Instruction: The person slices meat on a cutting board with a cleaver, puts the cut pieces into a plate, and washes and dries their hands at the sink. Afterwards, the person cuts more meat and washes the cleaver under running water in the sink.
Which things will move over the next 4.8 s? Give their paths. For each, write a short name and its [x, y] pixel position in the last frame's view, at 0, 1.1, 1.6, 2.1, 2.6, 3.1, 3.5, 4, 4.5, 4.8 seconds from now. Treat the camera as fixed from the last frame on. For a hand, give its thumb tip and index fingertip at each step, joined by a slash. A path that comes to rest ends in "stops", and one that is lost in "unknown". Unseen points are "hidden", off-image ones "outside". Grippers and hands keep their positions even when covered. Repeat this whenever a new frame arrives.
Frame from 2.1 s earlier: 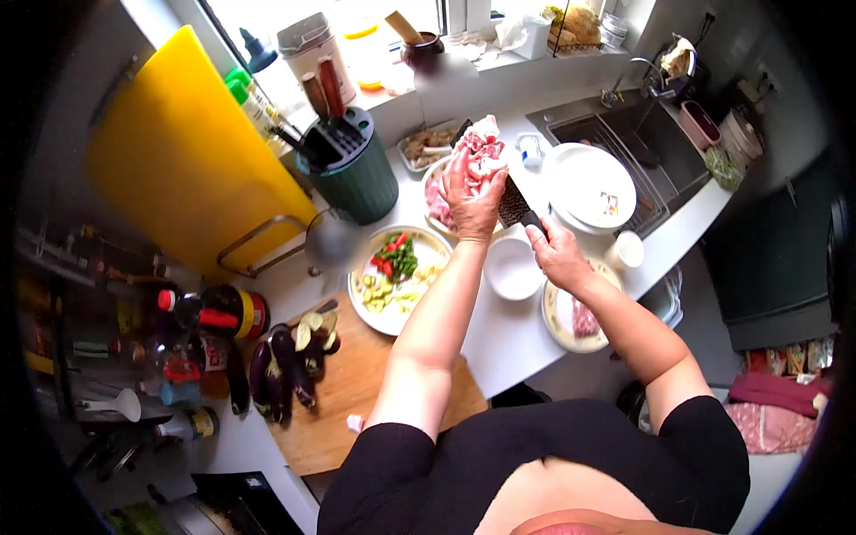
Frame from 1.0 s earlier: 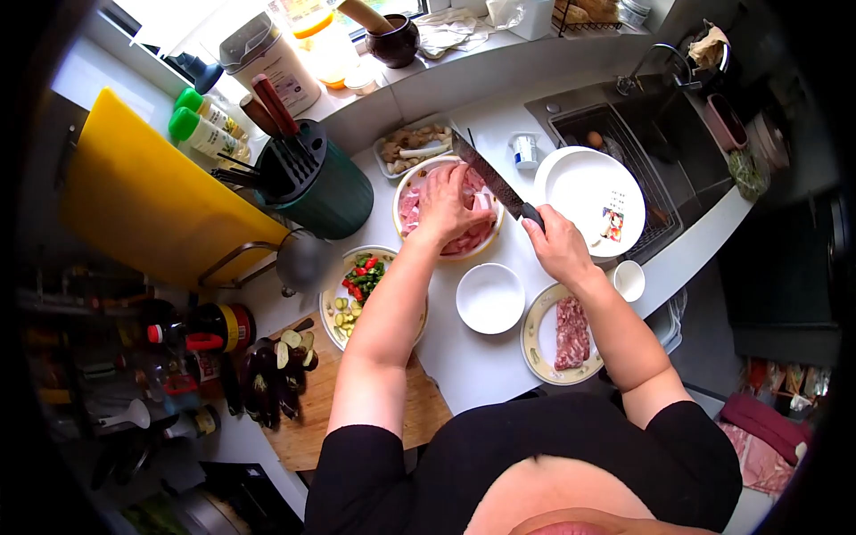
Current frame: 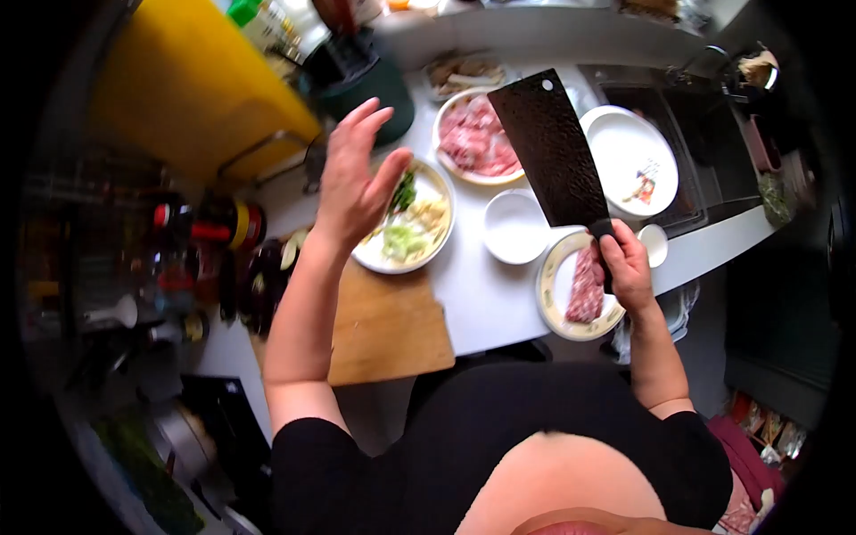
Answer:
hammered steel cleaver: [554, 158] [455, 357] [397, 349] [356, 351] [340, 363] [348, 357] [492, 227] [539, 125] [543, 131] [546, 129]
small piece of fatty meat: [324, 348] [324, 348] [324, 348] [324, 348] [315, 357] [322, 338] [465, 179] hidden hidden hidden
left hand: [409, 155]/[388, 117] [331, 363]/[315, 346] [318, 370]/[305, 356] [318, 388]/[293, 371] unknown
right hand: [600, 240]/[590, 238] [477, 406]/[467, 406] [425, 391]/[421, 395] [389, 385]/[392, 393] [376, 391]/[383, 399] [392, 386]/[395, 397] [520, 284]/[508, 293] [567, 175]/[558, 185] [573, 182]/[563, 189] [578, 184]/[569, 192]

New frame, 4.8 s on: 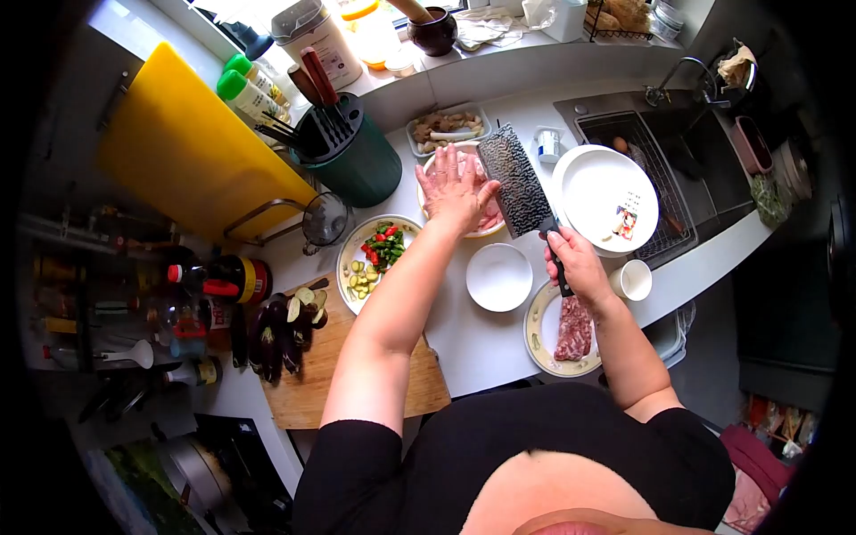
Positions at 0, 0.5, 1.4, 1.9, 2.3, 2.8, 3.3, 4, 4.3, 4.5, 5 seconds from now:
hammered steel cleaver: [516, 185] [522, 183] [471, 252] [681, 375] [768, 343] [793, 306] [784, 229] [767, 180] [744, 157] [725, 141] [711, 148]
chrome faucet lever: hidden hidden hidden hidden hidden [780, 159] [730, 104] [719, 104] stops
left hand: [496, 185]/[475, 153] [478, 208]/[482, 168] [338, 357]/[375, 339] [491, 380]/[520, 382] [658, 345]/[661, 347] [761, 226]/[754, 210] [737, 117]/[728, 100] [705, 119]/[703, 117] [707, 118]/[707, 123] [698, 128]/[701, 144] [731, 151]/[711, 141]
right hand: [550, 235]/[543, 243] [557, 231]/[548, 237] [528, 317]/[513, 316] [665, 441]/[654, 429] [753, 398]/[747, 388] [789, 348]/[782, 344] [797, 266]/[791, 266] [785, 204]/[780, 208] [759, 167]/[756, 175] [736, 144]/[735, 152] [723, 148]/[725, 156]

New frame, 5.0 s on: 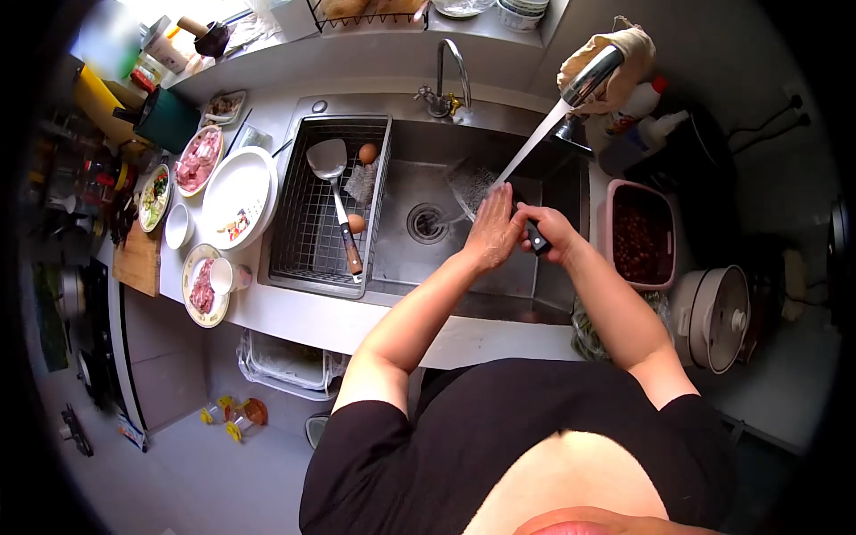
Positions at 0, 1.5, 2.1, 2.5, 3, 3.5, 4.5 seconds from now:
hammered steel cleaver: [479, 194] [497, 192] [471, 199] [513, 201] [511, 202] [548, 206] [545, 196]
left hand: [523, 213]/[505, 187] [500, 202]/[478, 168] [513, 191]/[502, 164] [465, 188]/[449, 181] [517, 180]/[498, 163] [482, 175]/[460, 162] [558, 179]/[544, 167]
right hand: [518, 204]/[514, 217] [535, 212]/[526, 200] [534, 217]/[526, 204] [558, 226]/[552, 210] [527, 210]/[524, 221] [599, 233]/[592, 246] [573, 213]/[579, 220]

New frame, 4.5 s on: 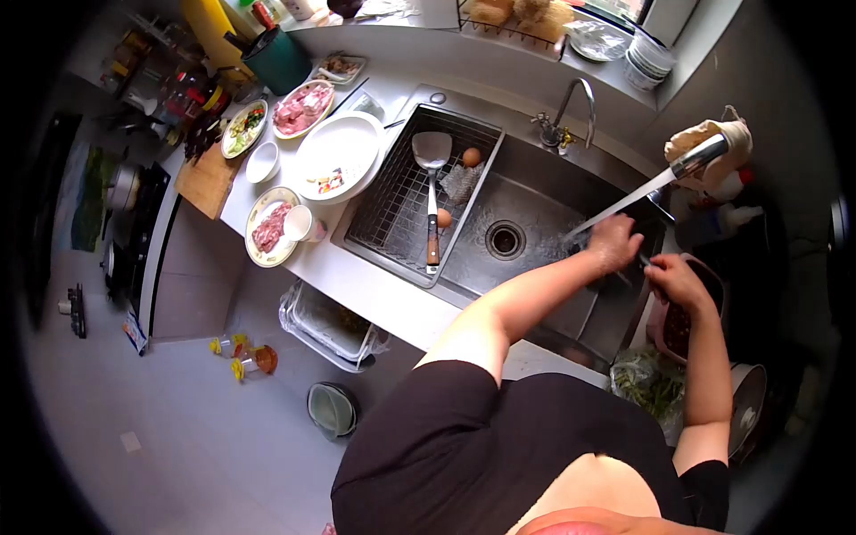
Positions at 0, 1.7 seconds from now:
hammered steel cleaver: [626, 249] [616, 283]
left hand: [639, 237]/[630, 222] [562, 295]/[552, 290]
right hand: [645, 272]/[648, 280] [624, 336]/[637, 317]

